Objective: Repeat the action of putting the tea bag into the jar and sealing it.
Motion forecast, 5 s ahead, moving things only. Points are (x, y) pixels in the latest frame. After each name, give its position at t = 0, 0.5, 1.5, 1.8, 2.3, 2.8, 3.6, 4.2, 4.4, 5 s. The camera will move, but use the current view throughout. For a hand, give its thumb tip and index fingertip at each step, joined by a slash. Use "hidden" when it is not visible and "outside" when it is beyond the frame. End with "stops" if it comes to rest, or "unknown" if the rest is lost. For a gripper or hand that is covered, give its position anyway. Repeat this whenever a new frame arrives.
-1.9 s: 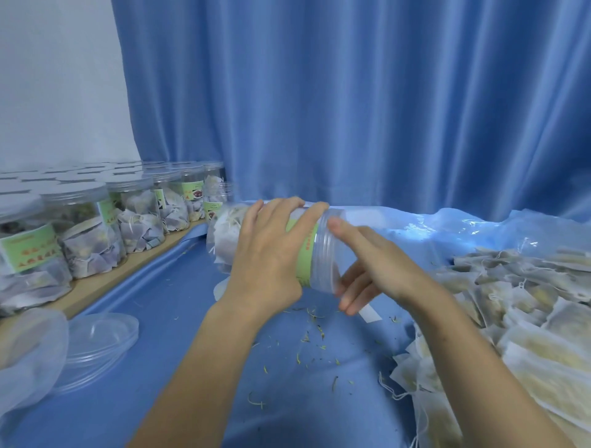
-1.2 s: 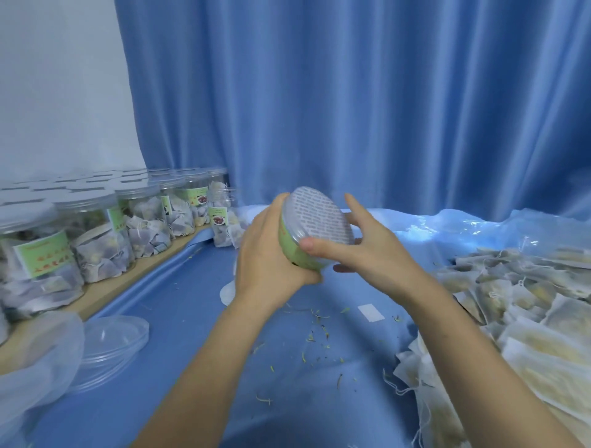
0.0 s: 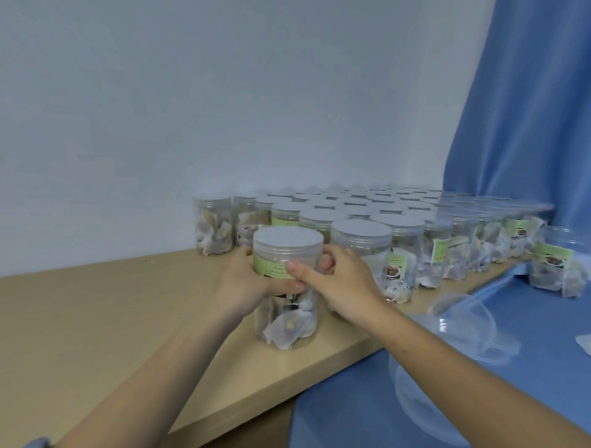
clear jar of tea bags with green label: (288, 291) (226, 229) hidden hidden hidden hidden hidden hidden hidden hidden
clear screw lid with printed liner: (288, 240) (226, 200) hidden hidden hidden hidden hidden hidden hidden hidden
clear jar of tea bags with green label: (560, 263) (560, 263) (577, 261) (563, 266) (586, 272) outside outside stops
left hand: (304, 292)/(285, 254) (270, 263)/(271, 236) (587, 240)/(568, 221) (569, 255)/(562, 235) (587, 259)/(588, 248) outside outside outside outside (584, 359)/(569, 342)
right hand: (288, 262)/(301, 254) (280, 264)/(276, 231) outside outside outside outside outside outside outside outside

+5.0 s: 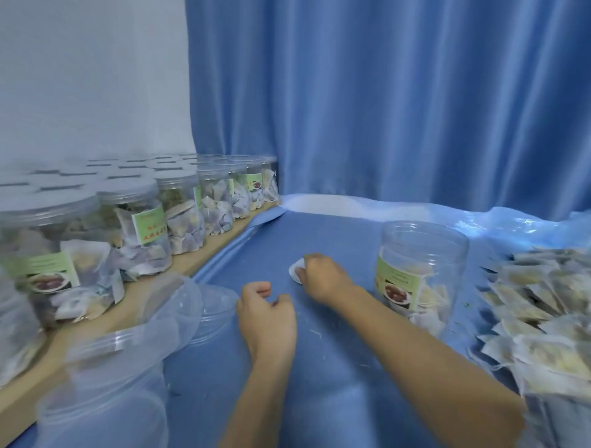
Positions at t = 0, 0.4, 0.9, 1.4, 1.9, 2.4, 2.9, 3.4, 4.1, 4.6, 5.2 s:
clear jar of tea bags with green label: (418, 280) (418, 280) (418, 280) (418, 280) (418, 280) (418, 280) (420, 250) (391, 265) (405, 264) (440, 225) outside
round printed seal liner: (299, 271) (308, 267) (297, 271) (285, 234) (388, 225) (492, 205) (474, 243) (465, 261) (463, 256) (426, 149) outside
clear plastic screw lid: (172, 309) (172, 309) (186, 301) (265, 257) (401, 222) (513, 204) (490, 242) (476, 261) (472, 257) (447, 153) outside
left hand: (277, 294)/(267, 284) (244, 278)/(239, 259) (228, 293)/(201, 243) (262, 235)/(252, 228) (418, 187)/(377, 192) (439, 188)/(432, 184) (460, 300)/(409, 216) (429, 309)/(435, 210) (444, 280)/(424, 220) (487, 244)/(386, 170) outside
right hand: (304, 269)/(305, 268) (299, 272)/(313, 274) (313, 263)/(315, 267) (309, 197)/(313, 229) (411, 240)/(401, 187) (497, 227)/(516, 156) (498, 243)/(476, 194) (491, 306)/(454, 219) (462, 277)/(467, 205) (459, 213)/(437, 172) unknown

